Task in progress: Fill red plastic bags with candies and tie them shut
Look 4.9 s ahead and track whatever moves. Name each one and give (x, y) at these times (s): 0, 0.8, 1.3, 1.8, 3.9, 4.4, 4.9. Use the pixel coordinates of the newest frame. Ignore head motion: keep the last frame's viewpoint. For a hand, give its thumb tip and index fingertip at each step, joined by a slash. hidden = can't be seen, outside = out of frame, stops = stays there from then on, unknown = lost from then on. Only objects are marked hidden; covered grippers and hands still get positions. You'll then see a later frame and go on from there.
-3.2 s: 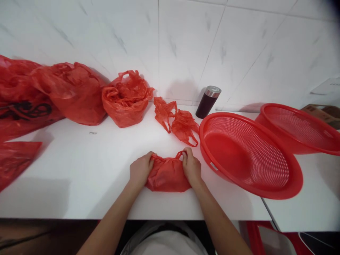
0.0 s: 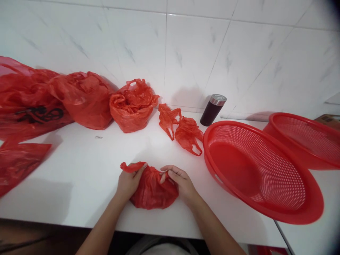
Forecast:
red plastic bag, filled and knotted: (153, 188) (154, 183) (158, 188) (107, 159) hidden hidden hidden
red plastic colander basket: (305, 140) (305, 140) (305, 140) (305, 140) (305, 140) (305, 140) (326, 146)
left hand: (146, 164)/(143, 176) (128, 158)/(131, 163) (159, 175)/(160, 171) (89, 152)/(85, 152) unknown
right hand: (170, 170)/(162, 171) (172, 170)/(168, 168) (173, 171)/(169, 167) (176, 168)/(177, 162) (194, 197)/(188, 195) (320, 161)/outside (316, 168)/outside

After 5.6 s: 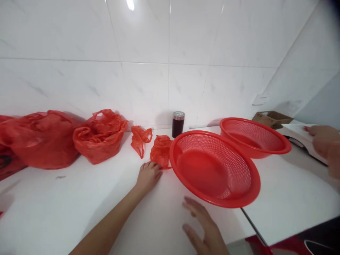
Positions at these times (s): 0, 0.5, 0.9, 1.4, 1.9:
thin red plastic bag: (161, 151) (137, 193) (134, 193) (131, 191) (134, 205)
left hand: (160, 172)/(162, 169) (129, 214)/(130, 203) (129, 201)/(129, 193) (88, 210)/(102, 192) (89, 211)/(99, 199)
right hand: (190, 225)/(186, 206) (146, 203)/(144, 194) (145, 201)/(133, 196) (168, 174)/(165, 167) unknown

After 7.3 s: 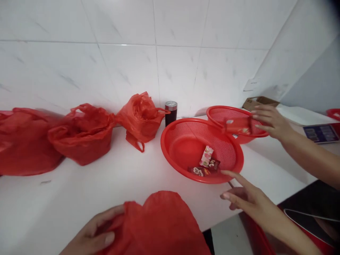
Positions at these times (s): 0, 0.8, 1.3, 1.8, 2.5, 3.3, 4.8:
thin red plastic bag: hidden (149, 220) (155, 219) (150, 216) (152, 201) stops
pink and white candy packet: (206, 156) (199, 153) (186, 142) (127, 204) (136, 222) (137, 209) (132, 195)
red and gold candy packet: hidden hidden (193, 152) (147, 199) (145, 193) stops
dark red candy packet with white label: (198, 171) (198, 171) (198, 171) (198, 171) (198, 171) (198, 171) (167, 191)
right hand: (226, 190)/(223, 172) (201, 174)/(195, 159) (194, 143)/(188, 135) (155, 199)/(148, 176) (146, 213)/(133, 212) (156, 214)/(136, 214) (158, 201)/(155, 185)

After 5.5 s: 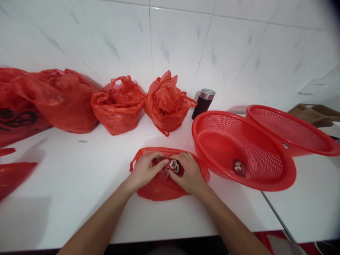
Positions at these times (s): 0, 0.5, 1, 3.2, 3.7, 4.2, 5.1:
dark red candy packet with white label: (174, 166) (173, 164) (176, 165) (170, 177) stops
dark red candy packet with white label: (239, 167) (239, 167) (239, 167) hidden (217, 159) (186, 173) (176, 183)
small red candy with yellow lettering: hidden hidden hidden hidden (188, 153) (168, 161) (169, 164)
left hand: (167, 159)/(166, 161) (164, 159)/(163, 165) (164, 160)/(163, 166) (162, 161)/(165, 158) (165, 161)/(167, 161) (167, 166)/(167, 162) (169, 166)/(164, 176)
right hand: (171, 169)/(169, 159) (182, 158)/(181, 167) (185, 157)/(186, 171) unknown

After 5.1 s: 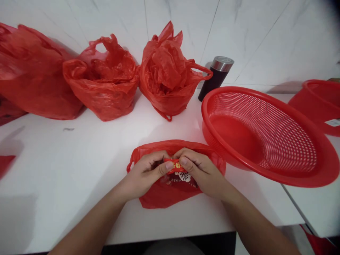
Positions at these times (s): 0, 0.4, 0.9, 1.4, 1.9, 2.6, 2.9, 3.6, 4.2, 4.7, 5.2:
thin red plastic bag: (173, 178) (173, 178) (173, 178) (173, 178) (173, 178) (175, 176) (179, 178) (173, 177) (177, 175) (179, 173) hidden
red plastic colander basket: (268, 136) (268, 136) (268, 136) (268, 136) (268, 136) (271, 138) (275, 140) (282, 116) stops
dark red candy packet with white label: (182, 177) (181, 177) (192, 161) (181, 156) (181, 159) (183, 181) (183, 181) (183, 181) (183, 181) (183, 181) hidden
left hand: (174, 162)/(169, 174) (173, 162)/(165, 173) (174, 164)/(159, 171) (171, 157)/(169, 165) (176, 163)/(177, 172) (169, 161)/(167, 156) (169, 158)/(168, 156) (175, 181)/(180, 169) (170, 171)/(174, 152) (146, 160)/(139, 141) unknown
right hand: (180, 159)/(179, 170) (179, 158)/(184, 174) (196, 145)/(193, 143) (179, 161)/(175, 144) (185, 153)/(184, 141) (251, 199)/(246, 194) (253, 182)/(241, 174) (192, 174)/(194, 149) (193, 170)/(202, 146) (226, 175)/(230, 152) outside

